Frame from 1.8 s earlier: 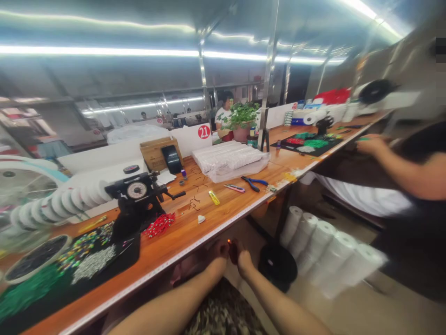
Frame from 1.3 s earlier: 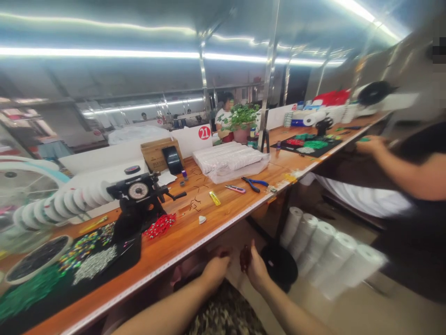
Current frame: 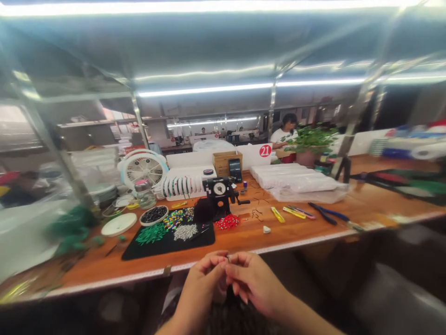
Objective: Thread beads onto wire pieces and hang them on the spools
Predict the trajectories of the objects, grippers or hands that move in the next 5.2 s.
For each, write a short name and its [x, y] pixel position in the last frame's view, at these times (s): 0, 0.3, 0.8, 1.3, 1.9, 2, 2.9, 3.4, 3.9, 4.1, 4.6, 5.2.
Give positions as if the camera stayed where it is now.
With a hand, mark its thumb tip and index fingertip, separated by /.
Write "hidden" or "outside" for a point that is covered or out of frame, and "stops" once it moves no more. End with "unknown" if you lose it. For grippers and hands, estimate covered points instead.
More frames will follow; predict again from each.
red-tipped wire piece: [227, 257] [214, 271] [218, 279] [211, 273] [221, 287] [220, 287] [220, 280] [217, 283] [214, 275] [211, 271] [208, 275] [211, 278]
left hand: [232, 262]/[227, 270] [215, 266]/[214, 275] [216, 272]/[217, 293] [215, 272]/[212, 285] [221, 293]/[223, 299] [220, 293]/[221, 302] [222, 289]/[221, 287] [222, 289]/[218, 299] [217, 285]/[212, 293] [216, 280]/[209, 292] [212, 284]/[209, 295] [216, 284]/[211, 296]
right hand: [224, 268]/[225, 273] [224, 279]/[230, 287] [227, 288]/[229, 299] [227, 305]/[231, 319] [230, 282]/[227, 295] [230, 283]/[226, 296] [226, 269]/[228, 282] [223, 272]/[224, 285] [218, 331]/[205, 321] unknown

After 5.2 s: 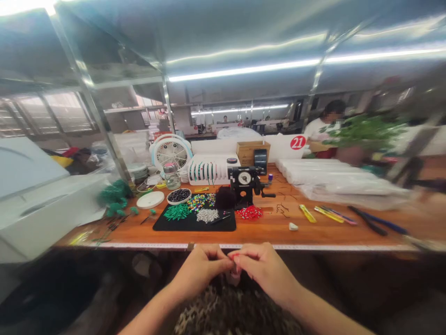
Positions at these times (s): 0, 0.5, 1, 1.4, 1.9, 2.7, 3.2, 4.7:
red-tipped wire piece: [233, 257] [232, 255] [232, 263] [208, 253] [197, 241] [220, 186] [220, 170] hidden
left hand: [238, 264]/[233, 273] [231, 251]/[227, 263] [232, 266]/[231, 275] [206, 250]/[203, 258] [200, 235]/[197, 244] [219, 187]/[218, 191] [221, 172]/[220, 172] [221, 185]/[223, 187]
right hand: [237, 259]/[235, 275] [234, 256]/[237, 266] [233, 262]/[241, 269] [231, 213]/[230, 218] [227, 212]/[224, 214] [225, 181]/[223, 185] [223, 162]/[221, 163] [225, 164]/[218, 165]

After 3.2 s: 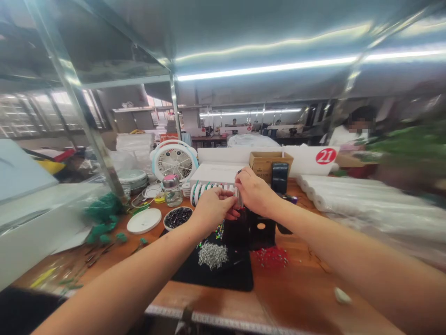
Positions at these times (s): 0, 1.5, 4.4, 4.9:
left hand: [237, 199]/[236, 200] [235, 215]/[237, 217] unknown
right hand: [240, 184]/[236, 185] [242, 186]/[232, 187] [336, 285]/[337, 295] [334, 286]/[332, 291]

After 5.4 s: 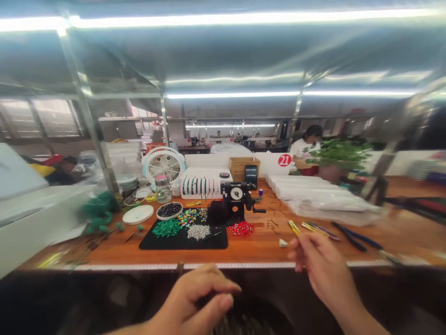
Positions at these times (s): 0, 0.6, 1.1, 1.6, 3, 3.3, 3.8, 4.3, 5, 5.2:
green bead cluster on wire: [139, 229] [139, 229] [139, 229] [139, 229] [139, 233] [144, 222] [216, 280] [211, 282] [216, 289] [214, 288]
left hand: [232, 300]/[234, 290] [228, 297]/[224, 310] [207, 254]/[202, 271] [215, 264]/[211, 283] [143, 226]/[138, 232] [150, 226]/[150, 226] [224, 285]/[220, 297] [219, 290]/[215, 300] [224, 296]/[222, 304] [224, 295]/[223, 305]
right hand: [289, 244]/[286, 252] [224, 313]/[235, 323] unknown

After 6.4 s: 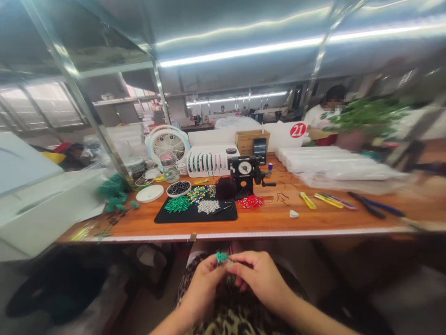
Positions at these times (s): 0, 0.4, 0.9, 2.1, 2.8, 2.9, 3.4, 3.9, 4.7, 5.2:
green bead cluster on wire: [221, 257] [203, 248] [226, 261] [223, 261] [215, 251] [214, 251] [214, 251] [218, 261] [223, 263] [195, 250]
left hand: [234, 264]/[229, 269] [215, 247]/[209, 260] [237, 265]/[232, 276] [232, 263]/[228, 277] [225, 254]/[220, 269] [224, 254]/[219, 272] [225, 254]/[220, 271] [232, 264]/[227, 272] [235, 265]/[228, 273] [202, 252]/[201, 255]
right hand: [229, 265]/[227, 271] [235, 291]/[240, 300] [233, 257]/[233, 269] [233, 265]/[233, 277] [235, 268]/[241, 282] [234, 269]/[242, 283] [232, 259]/[237, 276] [231, 267]/[236, 275] [233, 278]/[232, 281] [241, 272]/[248, 283]

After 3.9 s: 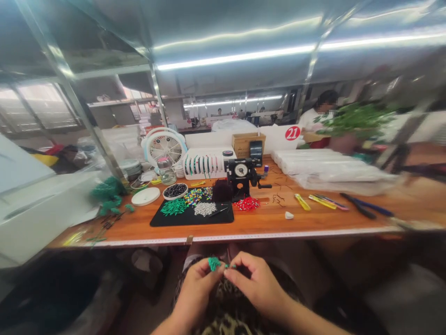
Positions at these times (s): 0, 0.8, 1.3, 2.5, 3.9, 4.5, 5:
green bead cluster on wire: [215, 264] [220, 266] [192, 254] [154, 248] [168, 212] [202, 267] [203, 268]
left hand: [228, 266]/[223, 275] [231, 268]/[224, 276] [198, 255]/[197, 259] [170, 242]/[170, 255] [173, 213]/[174, 216] [222, 264]/[209, 290] [221, 262]/[216, 280]
right hand: [228, 270]/[232, 278] [229, 281]/[229, 284] [238, 275]/[245, 286] [290, 285]/[303, 299] [227, 281]/[233, 293] [225, 270]/[227, 283] [226, 266]/[227, 275]

